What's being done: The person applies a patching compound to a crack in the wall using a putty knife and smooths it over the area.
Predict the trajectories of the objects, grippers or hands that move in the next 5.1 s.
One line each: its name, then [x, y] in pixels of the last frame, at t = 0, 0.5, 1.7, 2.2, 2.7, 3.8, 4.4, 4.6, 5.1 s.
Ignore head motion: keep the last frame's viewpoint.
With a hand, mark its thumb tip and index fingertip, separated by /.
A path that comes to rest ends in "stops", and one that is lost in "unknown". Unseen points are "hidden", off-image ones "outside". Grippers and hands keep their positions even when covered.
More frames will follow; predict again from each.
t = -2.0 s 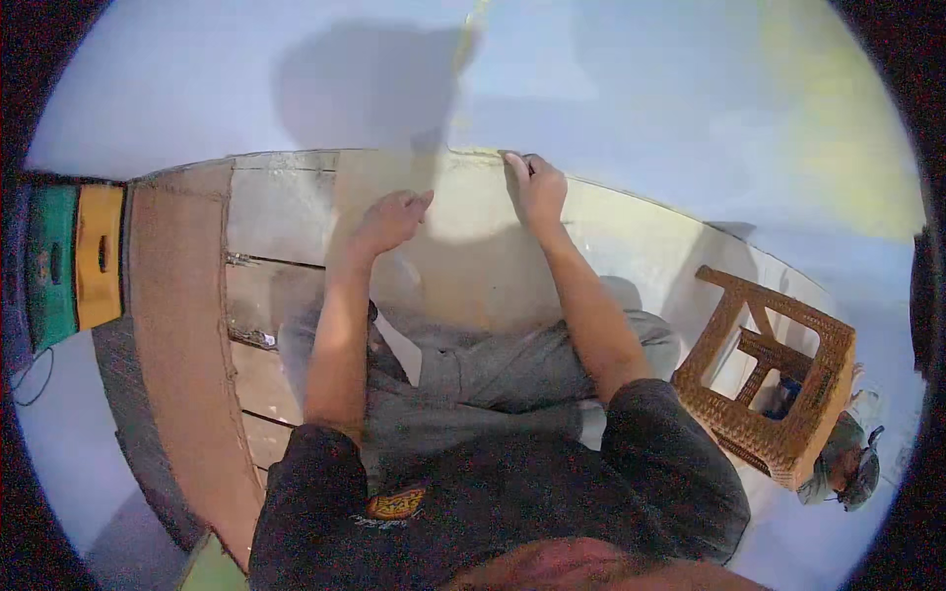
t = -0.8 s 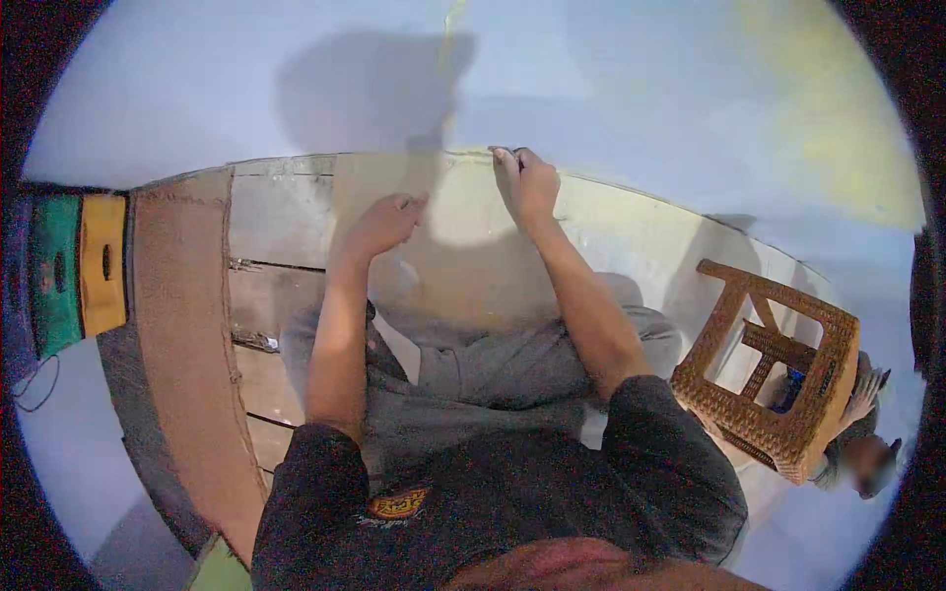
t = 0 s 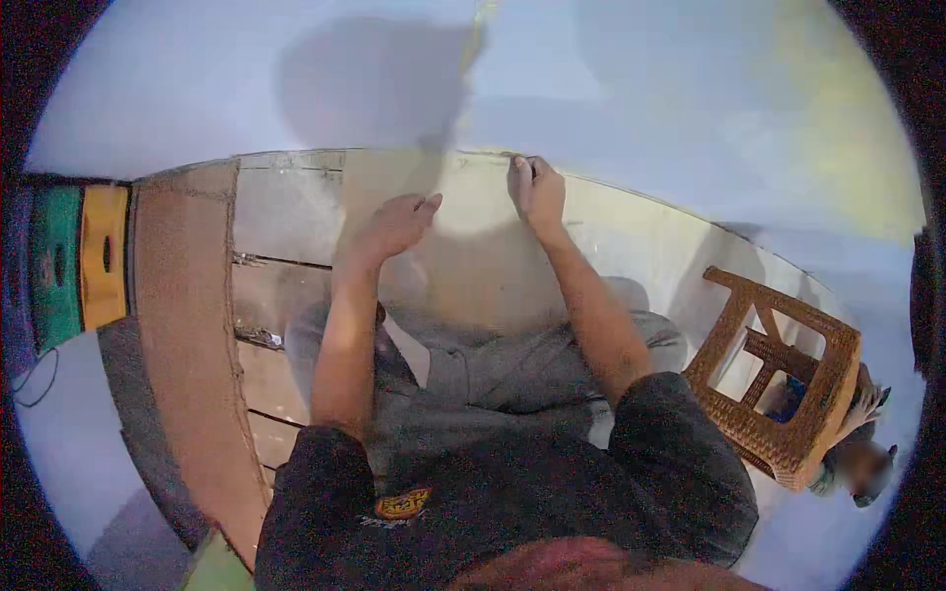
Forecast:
small thin putty knife: [517, 157] [514, 156] [512, 155] [510, 157] [507, 150] [474, 152] [487, 153] [490, 149] [493, 147]
left hand: [431, 214]/[424, 208] [428, 218]/[426, 210] [436, 201]/[423, 217] [430, 211]/[422, 214] [419, 231]/[425, 212] [444, 201]/[427, 223] stops
right hand: [521, 159]/[526, 170] [519, 159]/[527, 169] [519, 155]/[522, 168] [513, 156]/[519, 164] [515, 153]/[520, 161] [491, 159]/[496, 161] [500, 155]/[504, 158] stops

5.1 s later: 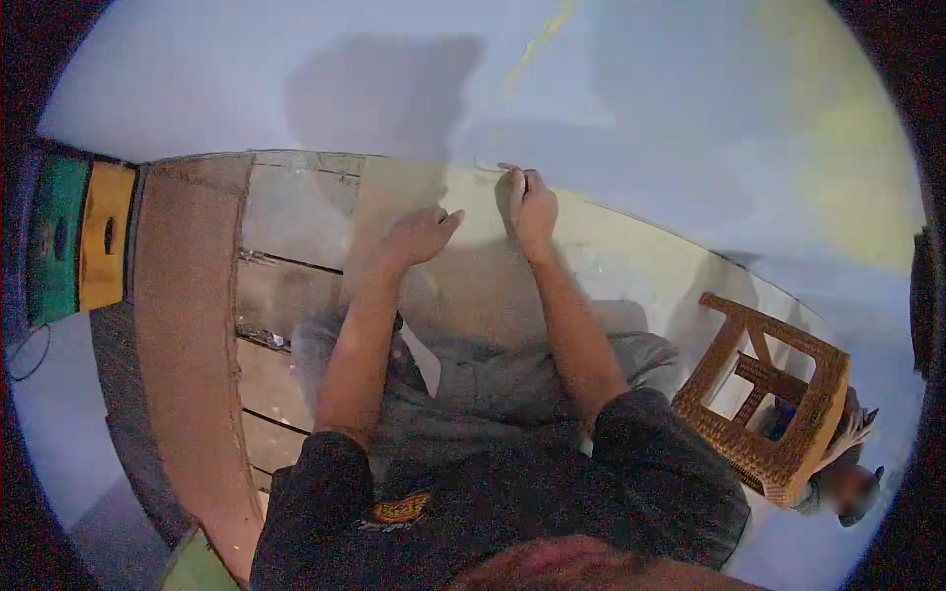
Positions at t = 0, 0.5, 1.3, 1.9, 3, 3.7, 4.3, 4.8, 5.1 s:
small thin putty knife: [508, 167] [507, 189] [474, 210] [468, 169] [456, 171] [461, 171] [469, 171] [472, 169] [458, 161]
left hand: [461, 215]/[441, 230] [471, 218]/[450, 226] [494, 214]/[480, 211] [477, 168]/[450, 168] [464, 173]/[444, 173] [475, 172]/[449, 174] [468, 172]/[449, 170] [477, 171]/[458, 168] [460, 163]/[445, 161]
right hand: [518, 173]/[520, 179] [522, 202]/[512, 203] [493, 285]/[501, 271] [475, 297]/[480, 275] [472, 299]/[478, 277] [485, 303]/[486, 284] [481, 305]/[482, 278] [477, 298]/[479, 278] [478, 304]/[481, 287]

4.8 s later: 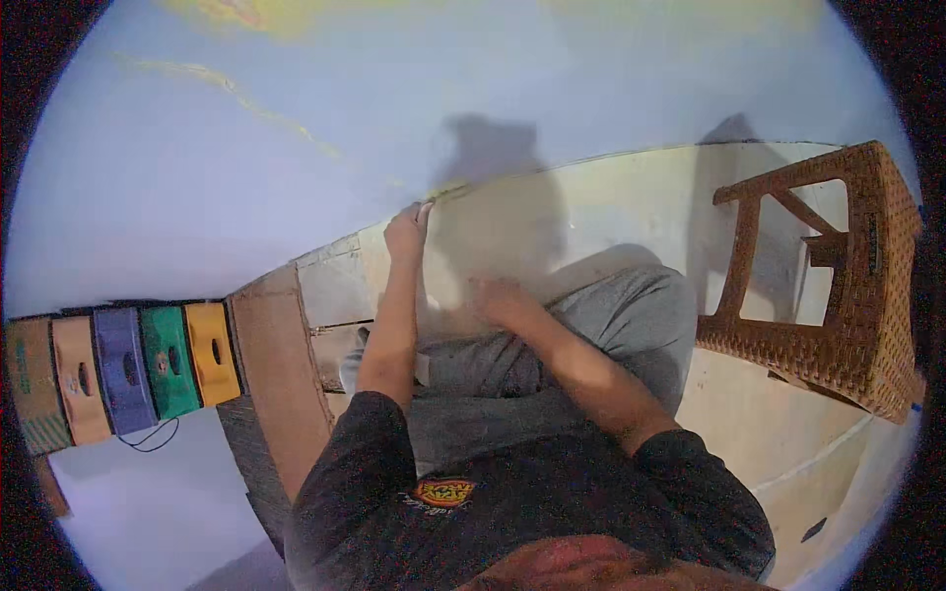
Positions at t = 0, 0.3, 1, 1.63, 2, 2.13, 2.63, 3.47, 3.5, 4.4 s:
small thin putty knife: [429, 202] [413, 203] [417, 201] [419, 199] [422, 201] [410, 206] [445, 189] [426, 198] [426, 201] [452, 197]
left hand: [429, 203]/[421, 207] [412, 205]/[407, 208] [418, 203]/[411, 208] [423, 200]/[415, 208] [419, 202]/[412, 211] [406, 206]/[401, 215] [442, 194]/[431, 201] [430, 198]/[423, 207] [427, 198]/[422, 207] [451, 197]/[440, 203]

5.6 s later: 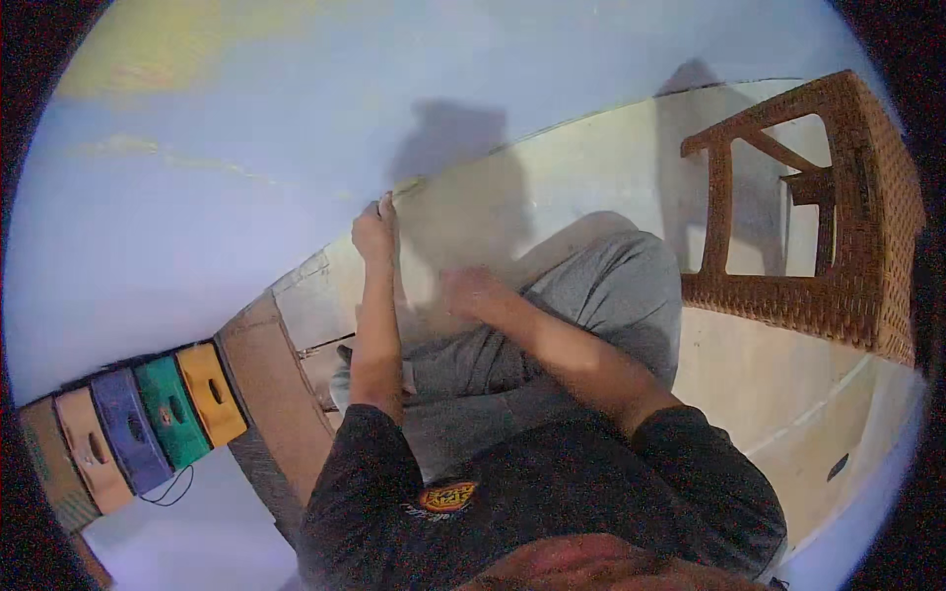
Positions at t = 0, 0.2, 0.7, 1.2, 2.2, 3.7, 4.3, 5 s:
small thin putty knife: [389, 195] [387, 198] [411, 249] [421, 249] [424, 262] [415, 249] [421, 229] [395, 190]
left hand: [389, 198]/[384, 210] [384, 209]/[376, 225] [411, 261]/[405, 258] [418, 268]/[415, 266] [427, 268]/[413, 262] [416, 271]/[418, 258] [295, 271]/[304, 272] [331, 253]/[343, 257]
right hand: [451, 302]/[450, 285] [442, 294]/[445, 276] [450, 246]/[440, 226] [438, 260]/[451, 190] [435, 248]/[435, 250] [425, 265]/[422, 256] [428, 230]/[450, 225] [393, 191]/[414, 183]

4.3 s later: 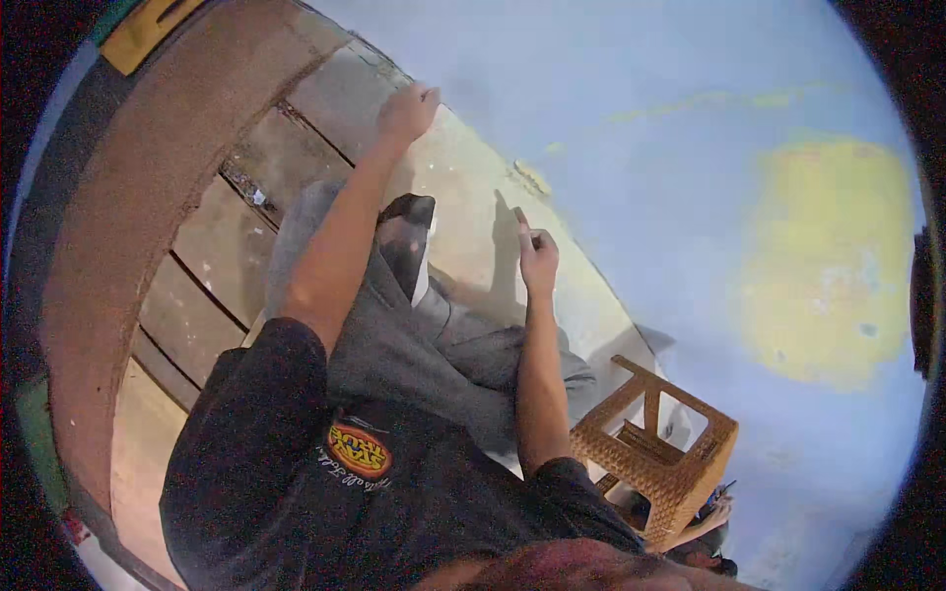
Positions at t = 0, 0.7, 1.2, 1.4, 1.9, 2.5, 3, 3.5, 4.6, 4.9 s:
small thin putty knife: [520, 217] [533, 175] [534, 172] [534, 170] [533, 169] [535, 168] [526, 166] [528, 166] [536, 187] [546, 198]
left hand: [447, 92]/[433, 95] [462, 125]/[448, 133] [465, 131]/[449, 140] [469, 132]/[452, 141] [467, 133]/[451, 140] [468, 131]/[452, 138] [469, 133]/[452, 140] [467, 135]/[450, 142] [432, 144]/[427, 141] [441, 145]/[438, 151]
right hand: [528, 227]/[532, 241] [536, 176]/[543, 191] [534, 171]/[537, 184] [535, 172]/[536, 182] [537, 172]/[537, 180] [537, 169]/[536, 181] [535, 164]/[534, 177] [535, 166]/[534, 178] [545, 204]/[546, 206] [548, 205]/[550, 213]

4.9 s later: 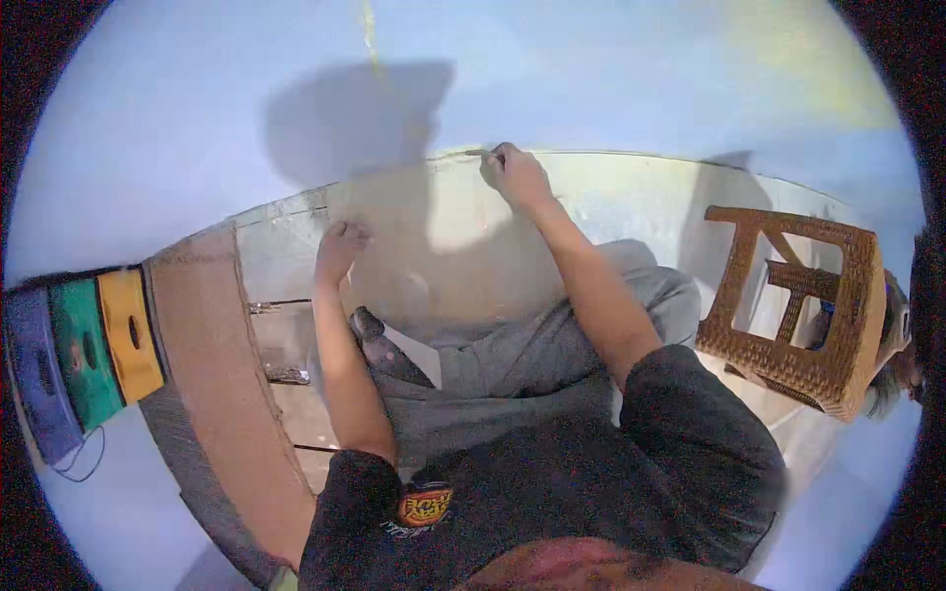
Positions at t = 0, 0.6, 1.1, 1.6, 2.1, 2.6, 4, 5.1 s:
small thin putty knife: [482, 152] [482, 154] [487, 148] [485, 148] [485, 146] [474, 145] [479, 148] [466, 140]

